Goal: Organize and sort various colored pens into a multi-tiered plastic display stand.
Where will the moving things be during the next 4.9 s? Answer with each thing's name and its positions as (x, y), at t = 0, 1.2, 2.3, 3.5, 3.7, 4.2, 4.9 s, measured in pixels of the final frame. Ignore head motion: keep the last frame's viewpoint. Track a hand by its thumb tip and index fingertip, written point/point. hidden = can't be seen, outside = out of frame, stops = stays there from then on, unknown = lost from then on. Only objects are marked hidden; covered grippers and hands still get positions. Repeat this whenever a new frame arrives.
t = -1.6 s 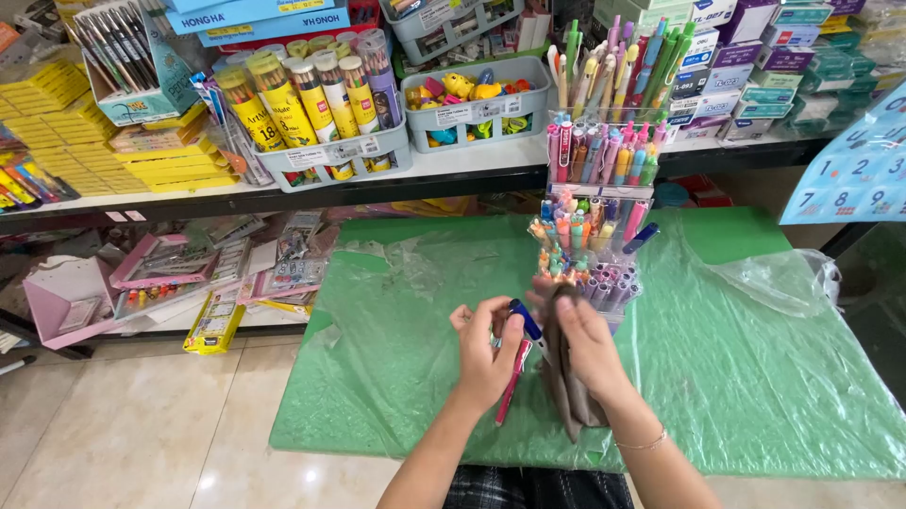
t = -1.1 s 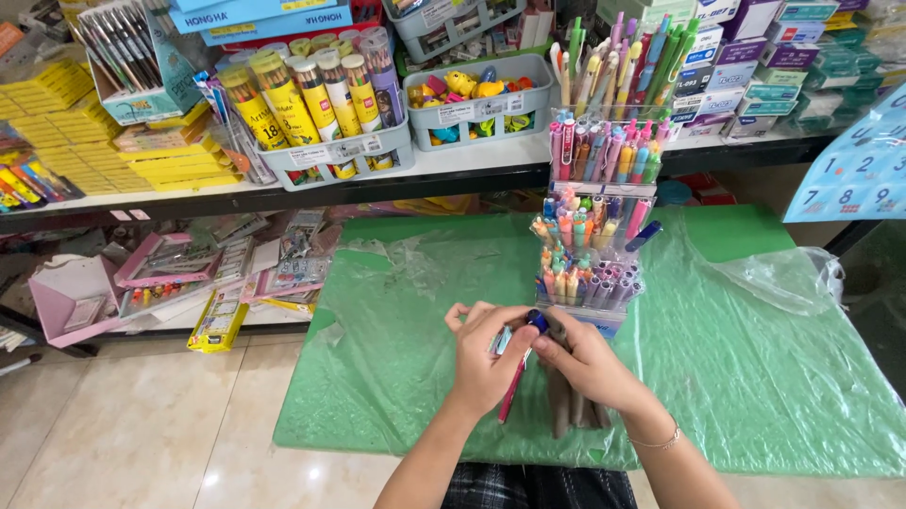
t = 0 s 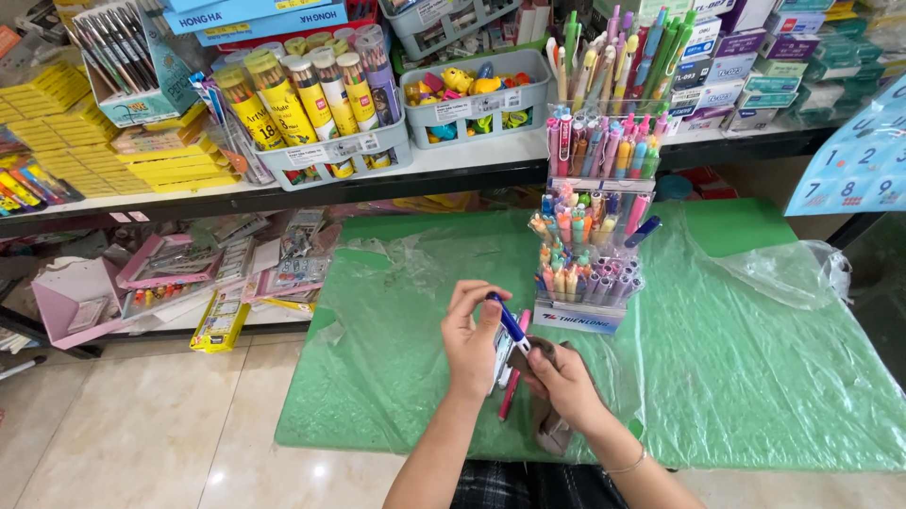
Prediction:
brown cleaning cloth: (549, 396) (552, 379) (586, 389) (603, 362) (589, 373) (586, 397) (619, 388)
white pen with blue cap: (512, 327) (518, 320) hidden (496, 357) stops
white pen with blue cap: (637, 236) (637, 236) (637, 236) (573, 307) (565, 332) (551, 339) (556, 346)
left hand: (498, 301)/(505, 299) (519, 337)/(525, 317) (551, 322)/(546, 316) (547, 337)/(558, 354) (534, 351)/(559, 375) (524, 351)/(549, 376) (544, 390)/(555, 392)
right hand: (531, 349)/(514, 352) (570, 314)/(548, 289) (610, 301)/(610, 297) (621, 267)/(601, 271) (615, 275)/(557, 279) (572, 323)/(551, 298) (569, 315)/(550, 316)

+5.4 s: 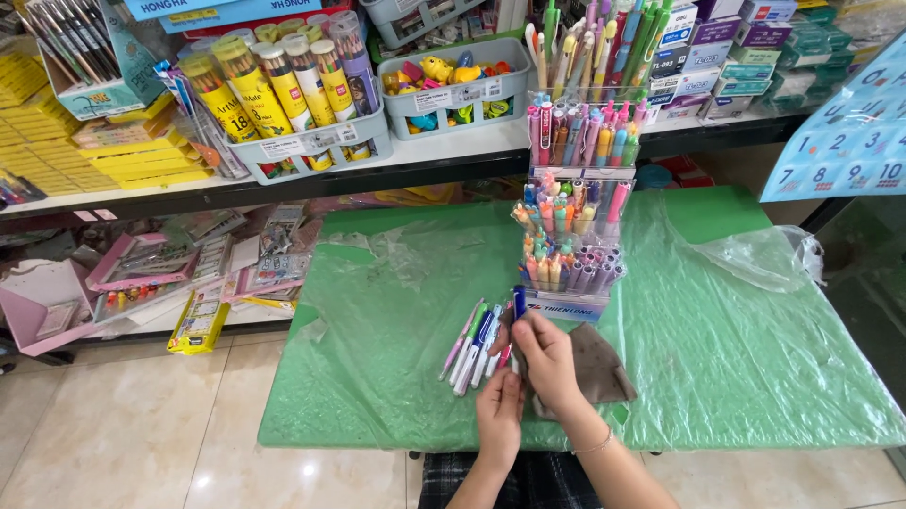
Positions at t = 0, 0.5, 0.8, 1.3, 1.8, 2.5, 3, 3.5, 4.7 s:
brown cleaning cloth: (595, 368) (599, 370) (591, 369) (594, 367) (587, 369) (577, 369) (622, 343) (619, 335) (580, 358)
white pen with blue cap: (518, 325) (525, 322) (505, 330) (530, 331) (443, 300) (488, 328) (540, 360) stops
white pen with yellow cap: (585, 219) (585, 219) (585, 219) (585, 219) (585, 219) (585, 219) (596, 257) (609, 296) (550, 350)
left hand: (511, 375)/(526, 384) (520, 377)/(521, 369) (503, 373)/(502, 356) (532, 350)/(539, 330) (439, 303)/(455, 304) (506, 318)/(497, 304) (575, 275)/(574, 260) (584, 348)/(579, 312) (549, 368)/(554, 354)
right hand: (517, 324)/(512, 338) (522, 326)/(512, 322) (497, 360)/(496, 355) (548, 343)/(527, 368) (525, 363)/(514, 379) (607, 290)/(595, 295) (602, 203)/(615, 208) (662, 231)/(641, 245) (593, 293)/(571, 282)

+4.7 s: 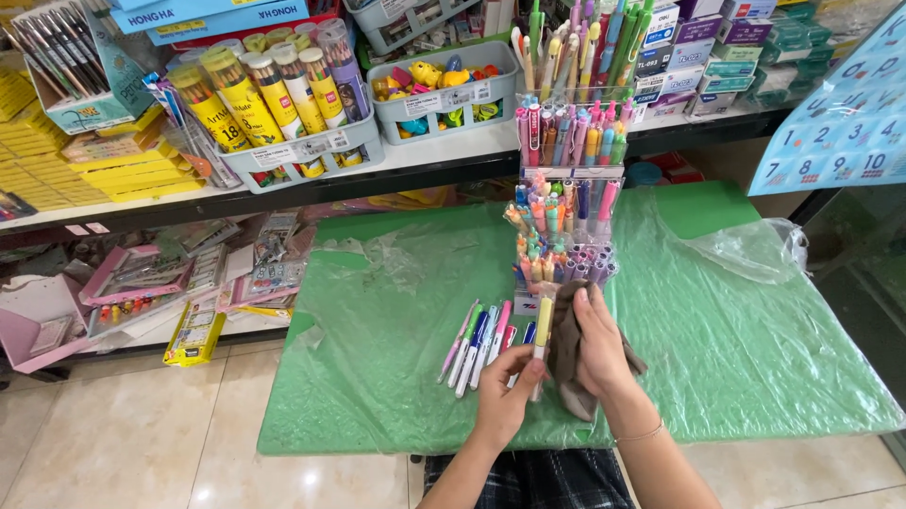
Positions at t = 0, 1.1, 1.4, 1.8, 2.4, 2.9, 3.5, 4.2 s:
brown cleaning cloth: (571, 353) (592, 357) (596, 355) (598, 356) (590, 361) stops
white pen with yellow cap: (541, 346) (513, 356) (518, 346) (526, 352) (510, 374) (500, 376) (508, 354) (504, 377)
left hand: (541, 364)/(546, 351) (512, 342)/(506, 345) (516, 341)/(510, 339) (529, 344)/(523, 346) (497, 361)/(497, 362) (504, 375)/(504, 373) (524, 370)/(525, 354) (513, 384)/(507, 364)
right hand: (582, 289)/(560, 279) (504, 372)/(510, 344) (515, 356)/(510, 352) (525, 363)/(524, 355) (515, 389)/(525, 390) (513, 395)/(516, 389) (527, 384)/(526, 389) (524, 395)/(537, 411)

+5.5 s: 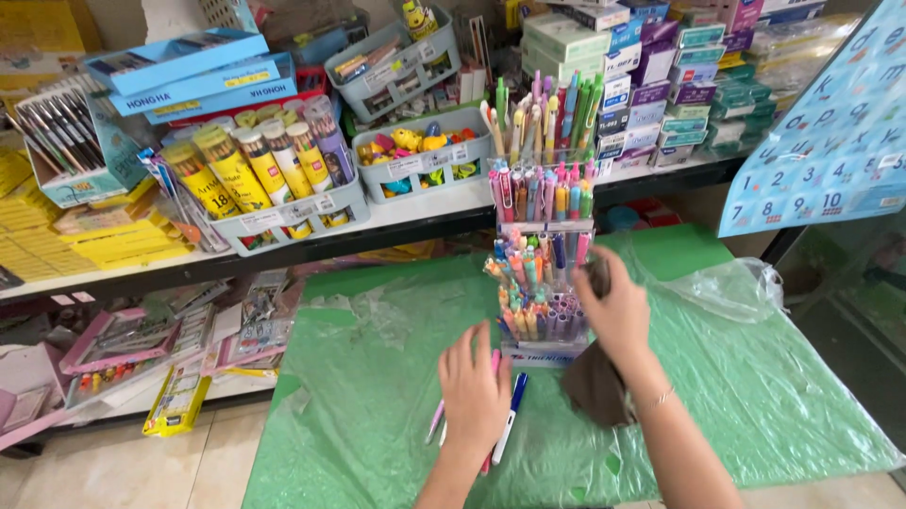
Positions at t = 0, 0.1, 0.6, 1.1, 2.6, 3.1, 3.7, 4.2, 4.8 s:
brown cleaning cloth: (596, 376) (606, 371) (615, 358) (613, 336) (566, 394) (571, 390) (603, 389) (599, 394) (599, 387)
white pen with pink cap: (582, 250) (582, 250) (589, 251) (584, 280) (545, 367) (539, 370) (540, 392) stops
left hand: (507, 360)/(483, 324) (522, 334)/(502, 296) (557, 304)/(557, 279) (547, 335)/(547, 320) (528, 407)/(535, 402) (528, 414)/(534, 411) (535, 434)/(535, 427) (531, 444)/(531, 437) (532, 442)/(530, 429)
right hand: (574, 274)/(592, 251) (585, 248)/(602, 226) (588, 235)/(613, 245) (622, 230)/(620, 235) (577, 330)/(531, 330) (575, 334)/(537, 315) (553, 353)/(536, 355) (585, 368)/(550, 343) (540, 382)/(527, 375)

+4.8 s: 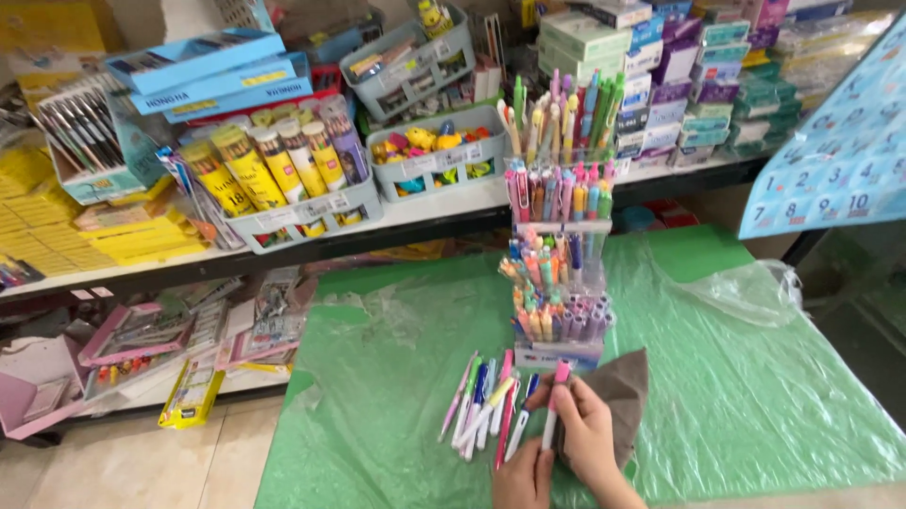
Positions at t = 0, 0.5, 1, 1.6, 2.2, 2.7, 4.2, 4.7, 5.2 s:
brown cleaning cloth: (617, 399) (615, 410) (617, 406) (607, 412) (606, 408) (599, 410) (611, 395) (619, 374) (610, 396)
white pen with pink cap: (555, 404) (547, 413) (558, 410) (539, 419) (531, 406) (480, 413) (469, 407) stops
blue-capped pen in clear wrapper: (576, 259) (576, 259) (576, 259) (576, 259) (576, 259) (576, 259) hidden (587, 269) (563, 341)
left hand: (547, 453)/(546, 440) (545, 462)/(546, 454) (549, 461)/(547, 452) (538, 468)/(542, 460) (512, 435)/(505, 406) (476, 411)/(485, 402) (571, 325)/(562, 281) (570, 321)/(559, 283) (540, 372)/(543, 360)
right hand: (557, 392)/(543, 384) (549, 398)/(534, 397) (568, 374)/(577, 345) (535, 402)/(528, 385) (540, 425)/(536, 395) (513, 453)/(506, 416) (573, 263)/(579, 244) (602, 243)/(622, 235) (617, 300)/(614, 289)

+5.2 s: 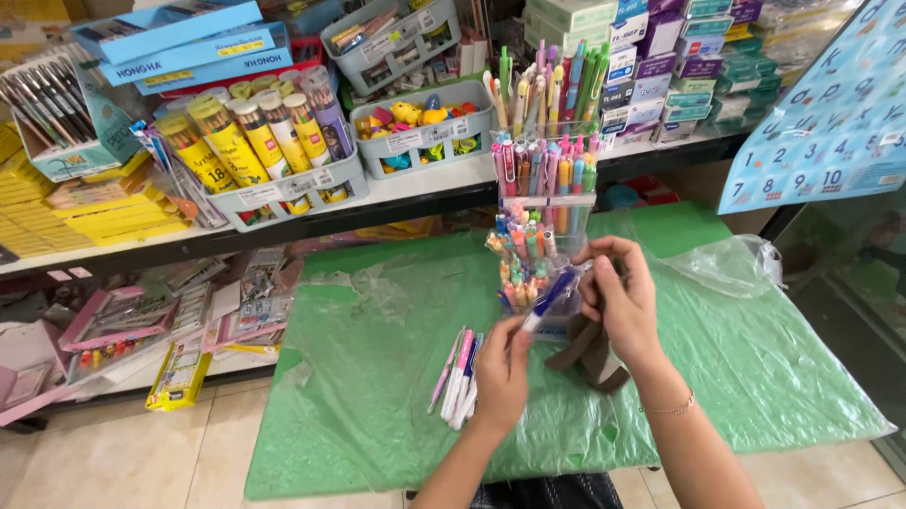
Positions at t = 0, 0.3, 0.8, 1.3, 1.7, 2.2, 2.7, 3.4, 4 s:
brown cleaning cloth: (590, 353) (564, 331) (555, 359) (551, 355) (588, 361) (588, 361) (588, 361) (588, 361) (545, 366)
blue-capped pen in clear wrapper: (546, 303) (532, 342) (505, 346) (523, 351) (527, 356) (525, 361) (518, 359) (520, 371) (526, 370)
left hand: (524, 333)/(526, 322) (518, 374)/(519, 360) (500, 380)/(497, 354) (519, 386)/(520, 362) (523, 390)/(529, 369) (520, 396)/(529, 376) (518, 397)/(523, 372) (517, 401)/(513, 374) (520, 404)/(517, 380)
right hand: (599, 261)/(597, 250) (589, 301)/(566, 267) (544, 312)/(557, 305) (560, 306)/(559, 310) (531, 337)/(533, 341) (543, 341)/(536, 338) (551, 357)/(531, 358) (521, 348)/(533, 308) (546, 343)/(516, 325)

